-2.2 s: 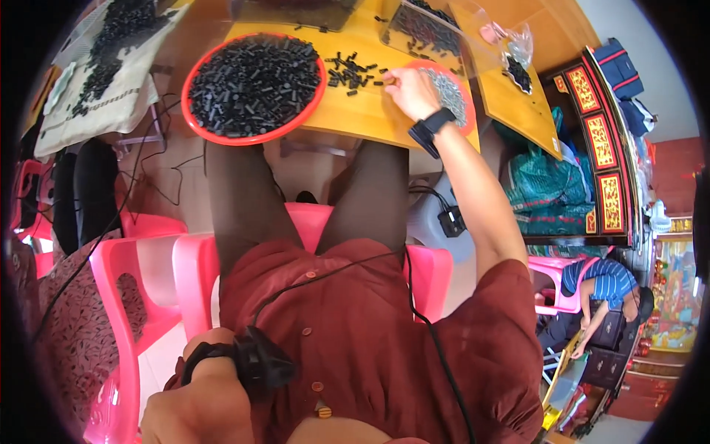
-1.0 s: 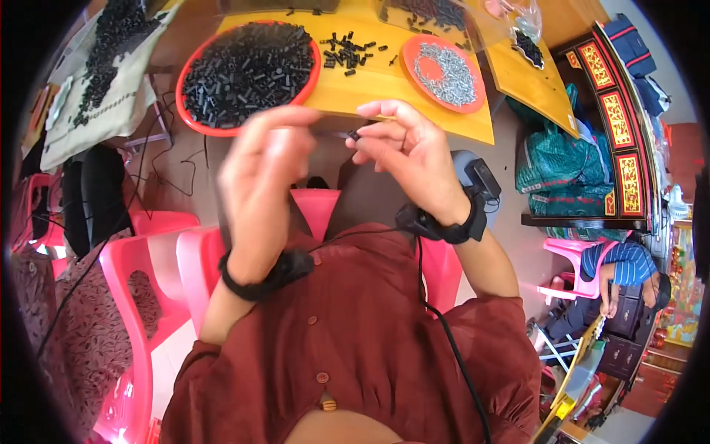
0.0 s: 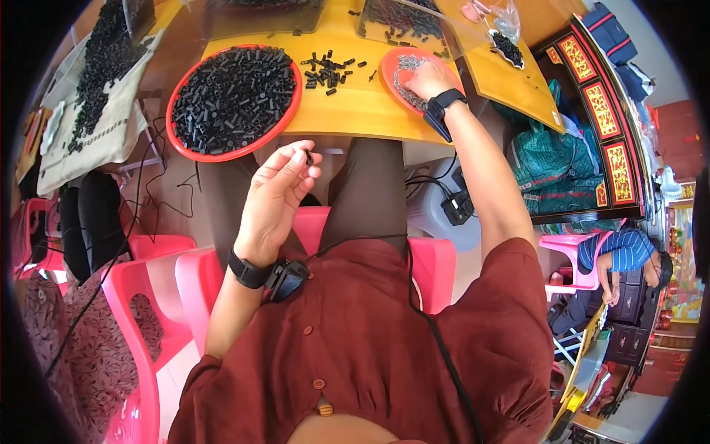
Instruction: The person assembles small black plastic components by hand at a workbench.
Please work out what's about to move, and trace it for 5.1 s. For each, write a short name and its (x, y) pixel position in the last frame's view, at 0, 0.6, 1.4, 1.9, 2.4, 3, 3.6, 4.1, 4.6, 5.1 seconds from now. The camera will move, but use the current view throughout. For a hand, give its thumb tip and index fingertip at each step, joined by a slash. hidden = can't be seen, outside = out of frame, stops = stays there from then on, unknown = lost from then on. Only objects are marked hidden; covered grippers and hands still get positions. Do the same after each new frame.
black plastic barrel: (307, 158) (311, 158) (307, 158) (305, 157) (325, 163) (312, 163) (298, 163) (307, 166) (317, 160) (322, 162)
small metal spring: hidden hidden hidden hidden (348, 147) (343, 138) (339, 128) (334, 137) (330, 147) (320, 158)
right hand: (406, 86)/(418, 80) (413, 81)/(419, 81) (405, 94)/(417, 90) (405, 86)/(413, 89) (355, 142)/(348, 124) (330, 167)/(328, 171) (352, 137)/(356, 137) (344, 143)/(341, 137) (341, 147)/(337, 143) (335, 159)/(330, 151)

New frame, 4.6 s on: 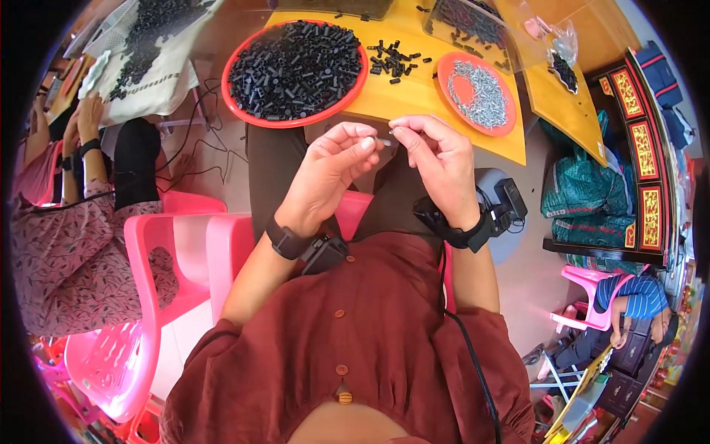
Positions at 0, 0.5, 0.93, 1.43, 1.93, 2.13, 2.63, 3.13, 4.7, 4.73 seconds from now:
black plastic barrel: (376, 143) (380, 145) (376, 139) (364, 130) (363, 127) (369, 130) (373, 127) (380, 138) stops
small metal spring: (392, 132) (381, 141) (377, 134) hidden hidden hidden hidden hidden hidden hidden
left hand: (366, 140)/(374, 131) (370, 143)/(372, 132) (363, 138)/(370, 128) (350, 131)/(359, 122) (347, 128)/(358, 119) (353, 130)/(363, 121) (358, 130)/(368, 122) (369, 134)/(377, 135) (358, 124)/(366, 127) (359, 124)/(366, 128)
right hand: (403, 135)/(398, 130) (395, 145)/(391, 136) (394, 142)/(395, 130) (457, 134)/(465, 139) (458, 97)/(464, 104) (457, 71)/(460, 71) (428, 62)/(430, 64) (388, 134)/(390, 128) (393, 144)/(398, 131) (392, 145)/(398, 132)

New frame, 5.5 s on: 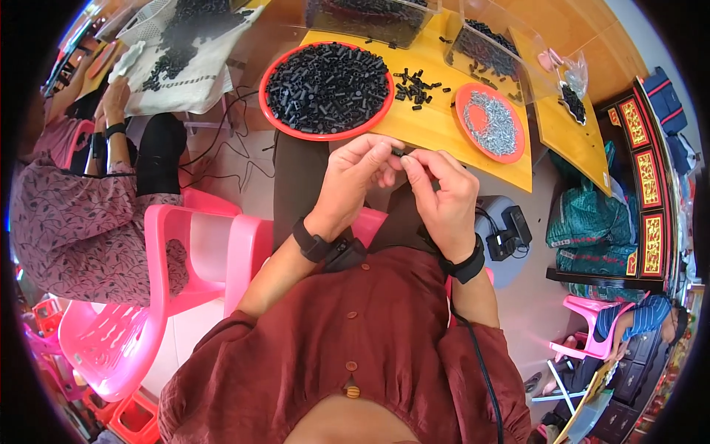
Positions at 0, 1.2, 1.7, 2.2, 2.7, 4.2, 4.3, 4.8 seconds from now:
black plastic barrel: (396, 152) (398, 158) (401, 160) (402, 163) (423, 193) hidden hidden hidden
left hand: (388, 148)/(397, 147) (387, 154)/(398, 152) (393, 158)/(403, 160) (395, 154)/(403, 172) (421, 181)/(416, 199) (403, 162)/(412, 178) (402, 161)/(410, 177) (395, 155)/(404, 170)
right hand: (411, 164)/(415, 160) (411, 169)/(408, 165) (407, 175)/(407, 172) (401, 181)/(410, 150) (419, 203)/(441, 182) (501, 63)/(513, 70) (486, 65)/(497, 61) (433, 105)/(437, 101)

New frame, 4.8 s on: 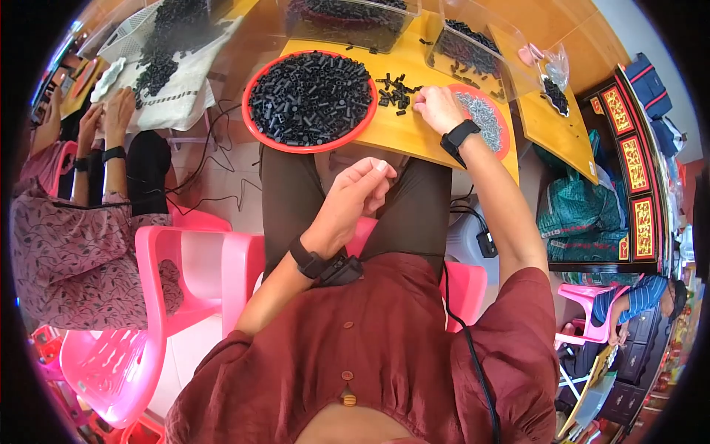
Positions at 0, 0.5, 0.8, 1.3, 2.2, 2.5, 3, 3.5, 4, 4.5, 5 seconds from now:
black plastic barrel: hidden (379, 167) (377, 161) (380, 162) (380, 166) (381, 168) (373, 164) (373, 164) (386, 181) (391, 180) (383, 175)
black plastic plunger: hidden hidden hidden hidden hidden hidden hidden hidden (388, 164) (394, 174) (392, 181)
left hand: (380, 164)/(391, 179) (366, 165)/(378, 162) (364, 160)/(378, 158) (368, 161)/(381, 156) (383, 170)/(393, 172) (369, 164)/(382, 169) (359, 159)/(373, 164) (361, 159)/(374, 165) (376, 171)/(387, 170) (380, 172)/(391, 170) (369, 162)/(379, 160)
right hand: (415, 108)/(419, 104) (394, 168)/(395, 159) (473, 121)/(473, 119) (471, 115)/(472, 114) (399, 181)/(401, 163) (419, 132)/(421, 132) (402, 101)/(398, 95) (400, 96)/(400, 94) (394, 169)/(390, 164) (403, 175)/(402, 168) (397, 190)/(399, 176)

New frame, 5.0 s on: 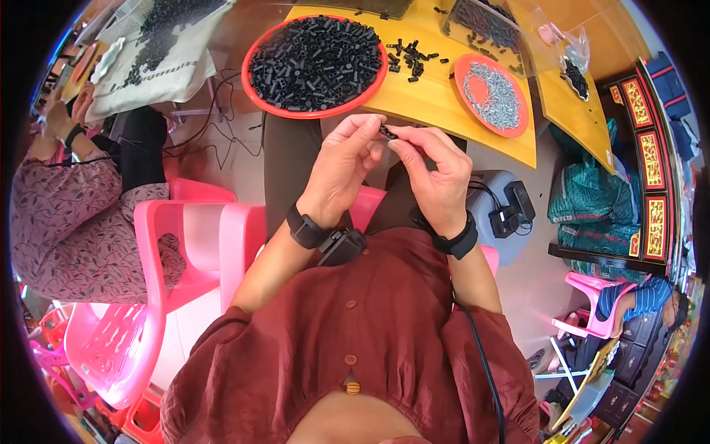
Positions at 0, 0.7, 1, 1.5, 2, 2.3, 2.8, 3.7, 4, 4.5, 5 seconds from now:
black plastic barrel: (384, 131) (385, 135) (387, 137) (390, 129) (396, 132) (393, 135) (409, 146) (418, 162) (421, 168) (427, 186) (428, 183)
left hand: (370, 118)/(381, 119) (374, 124)/(381, 126) (379, 125)/(380, 127) (381, 125)/(387, 118) (387, 130)/(390, 119) (384, 128)/(389, 121) (402, 137)/(412, 154) (409, 151)/(417, 170) (415, 155)/(422, 170) (425, 181)/(421, 197) (424, 169)/(421, 192)
right hand: (398, 146)/(400, 132) (399, 151)/(403, 139) (399, 151)/(402, 141) (401, 146)/(406, 134) (403, 146)/(410, 136) (400, 149)/(409, 133) (408, 164)/(421, 138) (417, 169)/(434, 166) (415, 181)/(437, 167) (423, 200)/(443, 185) (422, 195)/(441, 179)

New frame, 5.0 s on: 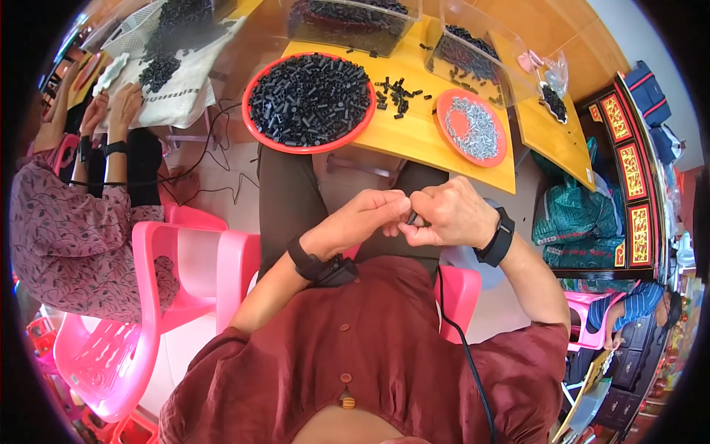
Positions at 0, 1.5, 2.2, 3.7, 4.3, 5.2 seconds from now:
black plastic barrel: hidden hidden (377, 147) (387, 177) (393, 182) hidden
left hand: (408, 205)/(406, 226) (374, 172)/(388, 185) (362, 166)/(373, 163) (378, 178)/(385, 169) (385, 183)/(389, 174) (374, 171)/(382, 164)
right hand: (407, 229)/(424, 214) (412, 110)/(413, 107) (384, 151)/(388, 146) (414, 175)/(412, 171) (409, 188)/(405, 173) (391, 185)/(396, 175)

